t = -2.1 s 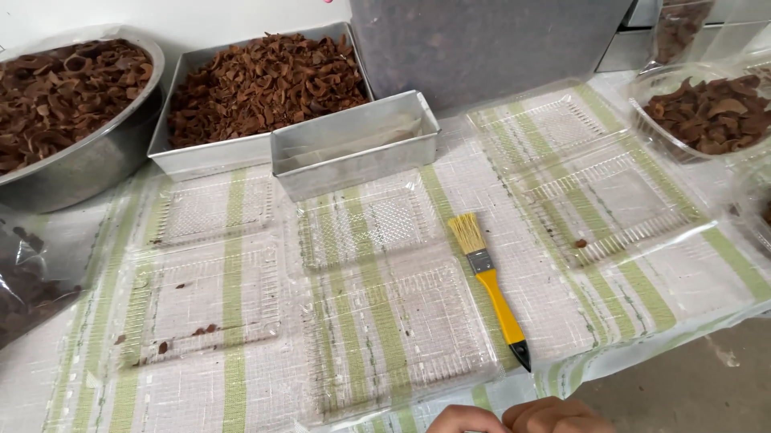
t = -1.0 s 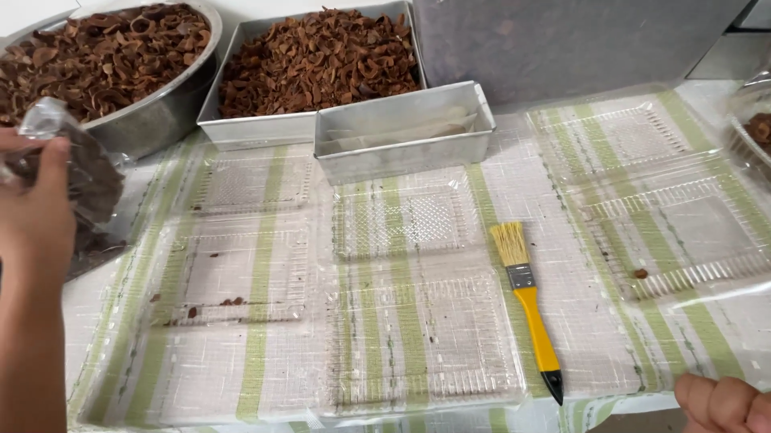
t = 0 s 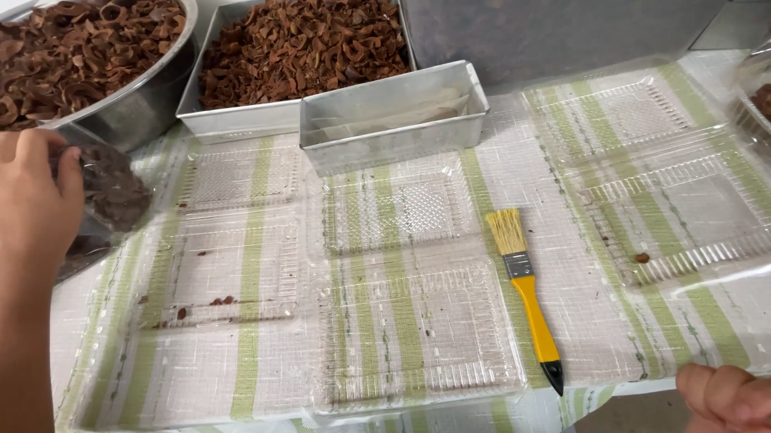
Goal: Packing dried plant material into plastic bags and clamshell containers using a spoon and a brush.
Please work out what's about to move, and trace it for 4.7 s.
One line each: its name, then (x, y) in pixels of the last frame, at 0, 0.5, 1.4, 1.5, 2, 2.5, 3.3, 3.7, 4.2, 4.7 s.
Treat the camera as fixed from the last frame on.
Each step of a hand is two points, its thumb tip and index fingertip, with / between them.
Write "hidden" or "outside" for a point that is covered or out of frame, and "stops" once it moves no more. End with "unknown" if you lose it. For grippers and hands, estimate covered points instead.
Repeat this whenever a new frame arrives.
small plastic bag of dried husks: (106, 186) (75, 202) stops
clear plastic clamshell container: (231, 235) (231, 235) (229, 257) (207, 258) (229, 250) (344, 179) (389, 180) (419, 206) (417, 198) (317, 163)
yellow paintbrush: (526, 291) (526, 291) (526, 291) (526, 291) (569, 285) (584, 280) (537, 174) (534, 207) (490, 208) (500, 218)
white plastic spoon: hidden (556, 360) (597, 365) (597, 343) (644, 313) (730, 338) hidden hidden (664, 287) (638, 304)
left hand: (69, 148)/(57, 151) (167, 216)/(143, 245) (134, 241)/(156, 232) (121, 242)/(145, 237) (132, 247)/(160, 230) (256, 191)/(261, 164) (311, 189)/(318, 166) (315, 216)/(323, 163) (324, 209)/(317, 158) (265, 200)/(266, 165)
right hand: (738, 432)/outside (536, 376)/(577, 377) (577, 369)/(613, 375) (577, 359)/(611, 362) (582, 337)/(615, 326) (633, 324)/(678, 362) (608, 221)/(609, 183) (614, 247)/(609, 218) (541, 244)/(570, 285) (598, 276)/(585, 240)

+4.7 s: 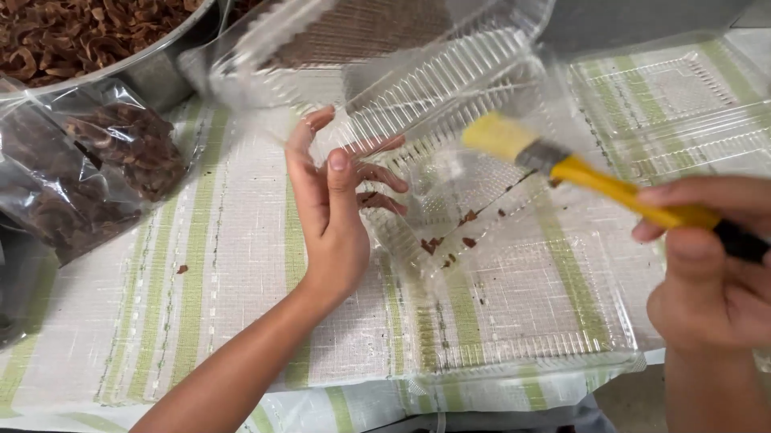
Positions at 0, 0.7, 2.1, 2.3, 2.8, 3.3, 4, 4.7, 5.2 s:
clear plastic clamshell container: (410, 114) (411, 109) (395, 107) (410, 110) (591, 205) (649, 262) (667, 227) (658, 202) (651, 217)
yellow paintbrush: (590, 178) (492, 225) (634, 168) (581, 217) (586, 261) (569, 266) (576, 297) (593, 291) (589, 281)
white plastic spoon: (743, 261) (715, 287) hidden outside outside outside outside outside (642, 397)
left hand: (340, 157)/(333, 122) (336, 176)/(321, 142) (337, 161)/(325, 136) (349, 169)/(330, 135) (399, 216)/(361, 181) (455, 247)/(448, 202) (476, 242)/(478, 179) (469, 216)/(459, 155) (438, 238)/(411, 157)
right hand: (697, 235)/(667, 203) (577, 285)/(603, 297) outside/(762, 164) (717, 223)/(725, 205) outside/(708, 273) (726, 289)/(730, 290) (736, 341)/(716, 321) (741, 349)/(674, 331) outside/(755, 315)

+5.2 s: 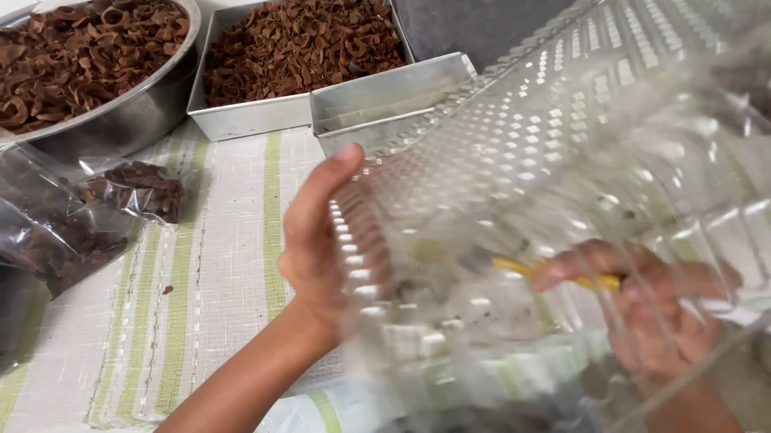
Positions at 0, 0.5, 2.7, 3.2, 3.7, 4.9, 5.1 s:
clear plastic clamshell container: (554, 204) (146, 256) (239, 285) stops
clear plastic clamshell container: (464, 265) (464, 265) (464, 265) (464, 234) (475, 171) (503, 196) (496, 194)
yellow paintbrush: (524, 267) hidden hidden hidden hidden (586, 214) (579, 187)
white plastic spoon: (586, 370) (520, 382) hidden hidden hidden hidden hidden
left hand: (363, 230)/(334, 167) (63, 339)/(47, 313) (422, 299)/(373, 247) (409, 257)/(418, 228) (435, 221)/(406, 183) (422, 256)/(400, 203) (426, 244)/(400, 199)
right hand: (693, 305)/(660, 283) (565, 398)/(551, 346) unknown

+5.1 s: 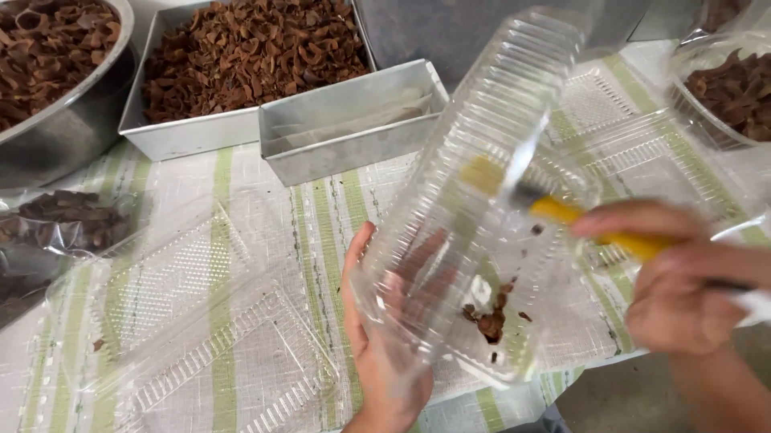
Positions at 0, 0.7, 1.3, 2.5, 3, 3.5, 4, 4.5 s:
clear plastic clamshell container: (476, 216) (481, 212) (470, 214) (444, 178) (745, 105) outside outside outside
yellow paintbrush: (566, 213) (558, 226) (554, 327) (660, 240) outside outside outside outside
left hand: (396, 286)/(368, 228) (400, 288)/(372, 228) (392, 283)/(369, 231) (401, 257)/(366, 210) (704, 85)/(635, 46) outside outside outside
right hand: (737, 303)/(638, 281) (665, 303)/(651, 289) (644, 365)/(614, 348) outside outside unknown

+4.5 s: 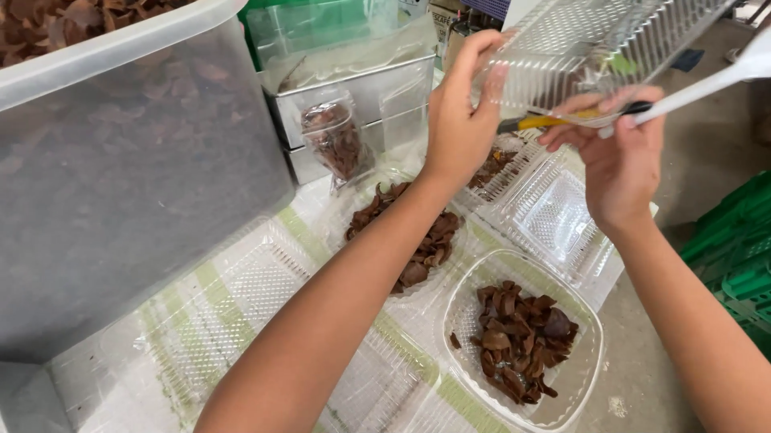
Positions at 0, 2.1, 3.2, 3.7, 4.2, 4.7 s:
clear plastic clamshell container: (590, 54) outside outside stops
yellow paintbrush: (548, 120) outside hidden outside outside outside
left hand: (502, 69)/(508, 37) outside outside outside outside outside
right hand: (617, 113)/(610, 112) outside unknown

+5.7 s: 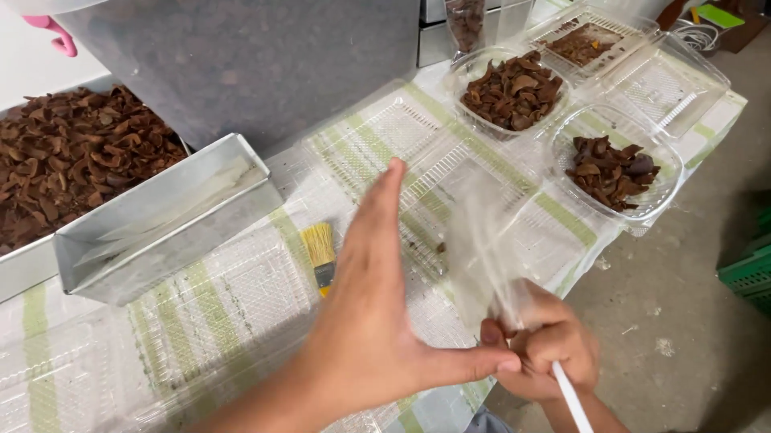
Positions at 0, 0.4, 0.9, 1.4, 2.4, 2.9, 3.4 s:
white plastic spoon: (572, 399) (597, 379) (574, 339) (566, 326) (554, 305) hidden hidden
empty clear plastic bag: (484, 259) (450, 294) (447, 326) (470, 322) (430, 288) (393, 234) (423, 210)
left hand: (510, 371)/(395, 170) (484, 363)/(463, 217) (513, 360)/(529, 301) (459, 301)/(498, 269) (463, 293)/(498, 258) (416, 263)/(416, 188) (443, 241)/(450, 160)
right hand: (493, 336)/(538, 368) (608, 386)/(552, 357) (531, 343)/(538, 288) (527, 341)/(539, 338) (583, 332)/(571, 304) unknown

